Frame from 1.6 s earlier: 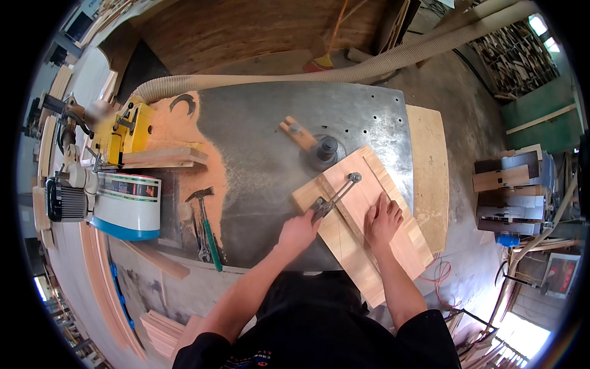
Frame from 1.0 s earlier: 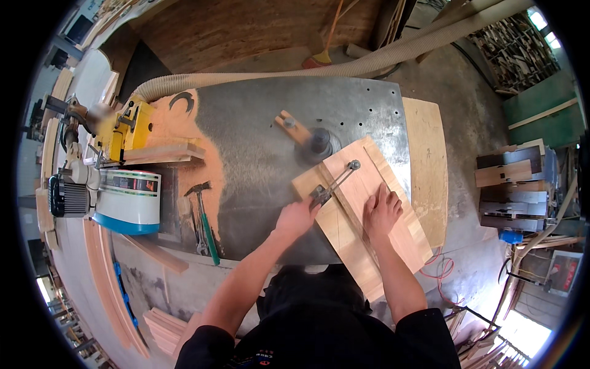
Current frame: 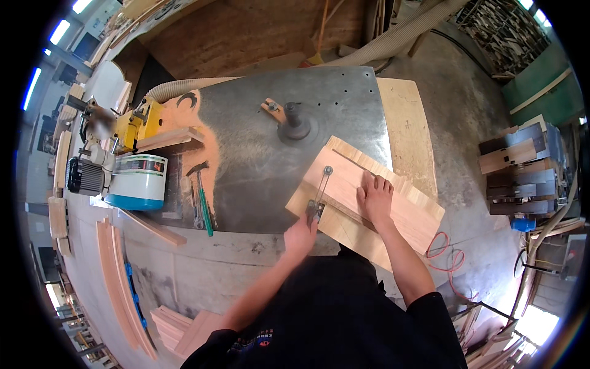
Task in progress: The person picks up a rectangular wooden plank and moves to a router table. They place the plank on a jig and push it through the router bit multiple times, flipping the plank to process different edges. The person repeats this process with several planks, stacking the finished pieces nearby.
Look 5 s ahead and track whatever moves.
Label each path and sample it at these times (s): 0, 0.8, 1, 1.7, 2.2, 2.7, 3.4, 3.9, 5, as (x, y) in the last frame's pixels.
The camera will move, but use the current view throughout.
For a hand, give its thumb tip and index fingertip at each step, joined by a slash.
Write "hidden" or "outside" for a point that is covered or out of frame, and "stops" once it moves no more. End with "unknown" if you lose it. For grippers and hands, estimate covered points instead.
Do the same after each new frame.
pinkish rectangular wooden plank: (371, 196) (369, 202) (369, 202) (368, 202) (368, 202) (357, 196) (337, 179) (334, 175) (342, 166)
wooden jig board with toggle clamp: (364, 205) (363, 211) (363, 211) (362, 212) (362, 211) (352, 207) (333, 195) (330, 191) (335, 183)
left hand: (316, 219)/(306, 214) (306, 236)/(301, 229) (306, 236)/(301, 229) (306, 236)/(300, 230) (313, 229)/(301, 218) (302, 219)/(291, 216) (285, 206)/(279, 205) (287, 201)/(281, 199) (294, 180)/(288, 180)
right hand: (361, 190)/(370, 172) (369, 188)/(382, 185) (368, 188)/(382, 185) (367, 188)/(380, 184) (365, 192)/(374, 184) (347, 191)/(352, 173) (337, 182)/(339, 165) (340, 179)/(343, 161) (349, 169)/(355, 152)

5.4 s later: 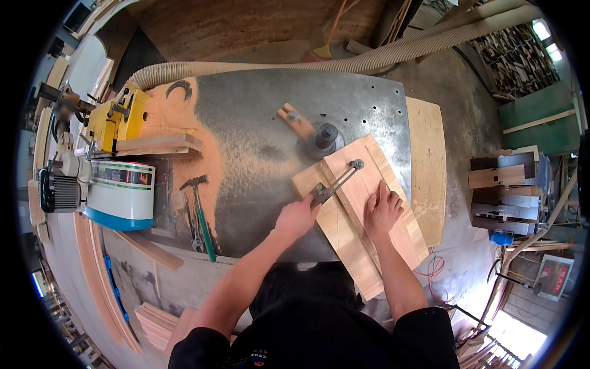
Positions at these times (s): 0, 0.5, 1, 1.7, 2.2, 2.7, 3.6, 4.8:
pinkish rectangular wooden plank: (375, 201) (377, 202) (380, 203) (392, 223) (394, 232) (394, 232) (394, 232) (404, 237)
wooden jig board with toggle clamp: (362, 214) (364, 215) (365, 216) (380, 236) (382, 248) (382, 248) (382, 248) (386, 235)
left hand: (319, 205)/(309, 202) (320, 203)/(310, 200) (320, 202)/(310, 199) (346, 244)/(334, 233) (489, 352)/(503, 337) (485, 367)/(499, 356) unknown
right hand: (374, 197)/(384, 182) (375, 196)/(385, 181) (376, 195)/(385, 180) (387, 207)/(391, 191) (389, 206)/(393, 191) (388, 207)/(393, 192) (388, 209)/(393, 194) (375, 212)/(391, 204)

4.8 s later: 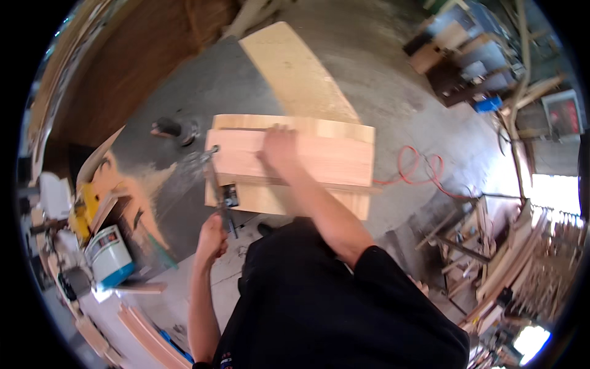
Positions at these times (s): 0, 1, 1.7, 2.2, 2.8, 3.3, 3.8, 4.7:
pinkish rectangular wooden plank: (289, 157) (272, 155) (288, 157) (283, 157) (260, 155) (230, 169) (226, 163) (224, 153)
wooden jig board with toggle clamp: (289, 167) (279, 166) (289, 168) (286, 165) (274, 166) (250, 178) (245, 176) (242, 170)
left hand: (215, 214)/(223, 222) (226, 215)/(228, 211) (218, 216)/(221, 213) (227, 212)/(218, 207) (234, 202)/(227, 204) (210, 211)/(208, 212) (209, 207)/(207, 208) (206, 196)/(202, 197)
right hand: (259, 153)/(271, 136) (269, 140)/(277, 129) (261, 145)/(268, 130) (269, 139)/(276, 134) (257, 151)/(252, 132) (234, 163)/(228, 144) (239, 158)/(233, 142) (241, 149)/(234, 132)

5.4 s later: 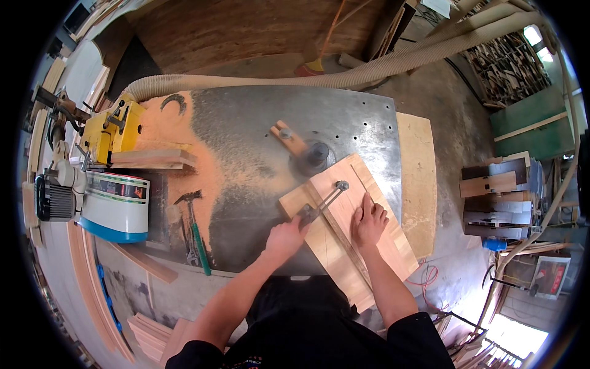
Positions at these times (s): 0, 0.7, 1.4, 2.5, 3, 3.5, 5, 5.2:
pinkish rectangular wooden plank: (362, 216) (365, 215) (367, 215) (369, 214) (381, 210) (381, 248) (374, 244) (375, 243)
wooden jig board with toggle clamp: (350, 229) (353, 228) (355, 229) (357, 228) (368, 225) (376, 253) stops
left hand: (308, 225)/(298, 220) (309, 221)/(300, 216) (312, 219)/(301, 216) (315, 217)/(304, 214) (322, 214)/(310, 211) (310, 271)/(301, 263) (303, 277)/(299, 276) (305, 277)/(297, 273)
right hand: (360, 210)/(368, 194) (363, 208)/(371, 193) (364, 208)/(373, 192) (366, 206)/(375, 191) (372, 201)/(379, 187) (364, 236)/(383, 223) (361, 224)/(375, 211) (361, 224)/(374, 212)

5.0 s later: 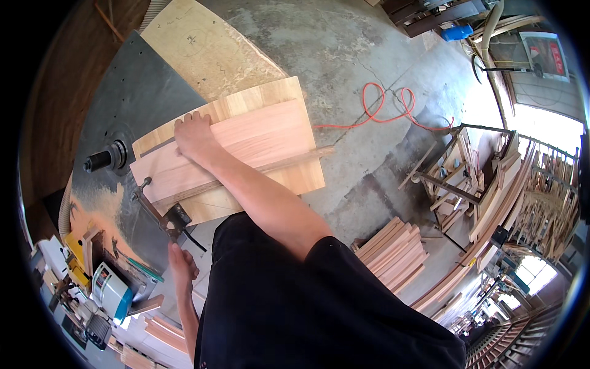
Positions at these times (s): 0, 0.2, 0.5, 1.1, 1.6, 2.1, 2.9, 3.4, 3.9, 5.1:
pinkish rectangular wooden plank: (221, 150) (221, 149) (221, 149) (221, 148) (221, 149) (221, 148) (221, 148) (221, 148) (221, 150) (173, 162)
wooden jig board with toggle clamp: (229, 157) (228, 156) (228, 156) (228, 155) (228, 154) (228, 154) (228, 154) (228, 154) (227, 157) (178, 177)
left hand: (172, 244)/(179, 242) (173, 243)/(177, 240) (174, 243)/(174, 237) (174, 244)/(174, 238) (174, 243)/(174, 238) (173, 243)/(175, 238) (173, 244)/(177, 239) (173, 243)/(180, 241) (173, 240)/(185, 259) (166, 223)/(166, 223)

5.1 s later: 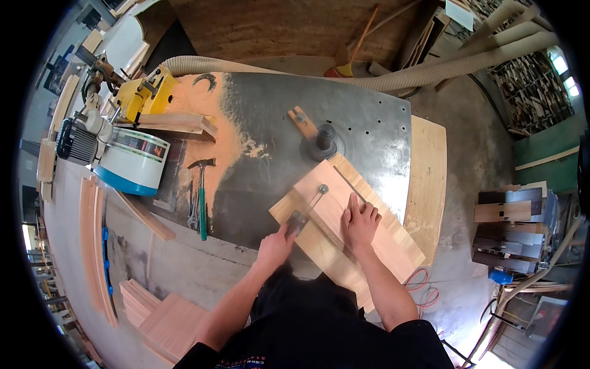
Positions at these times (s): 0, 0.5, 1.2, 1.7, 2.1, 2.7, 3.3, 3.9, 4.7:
pinkish rectangular wooden plank: (356, 218) (354, 216) (357, 211) (362, 208) (365, 207) (368, 205) (369, 205) (370, 204) (377, 203)
wooden jig board with toggle clamp: (348, 229) (344, 224) (346, 219) (349, 215) (352, 213) (354, 212) (355, 212) (356, 212) (363, 213)
left hand: (294, 234)/(286, 229) (294, 235)/(288, 228) (297, 228)/(292, 219) (301, 217)/(295, 212) (305, 213)/(299, 207) (309, 208)/(303, 203) (310, 208)/(305, 200) (311, 206)/(306, 198) (320, 197)/(313, 194)
right hand: (348, 212)/(354, 194) (350, 214)/(355, 196) (355, 209)/(362, 192) (359, 206)/(366, 189) (363, 203)/(371, 188) (367, 202)/(376, 186) (368, 201)/(377, 185) (369, 200)/(376, 184) (375, 194)/(384, 181)

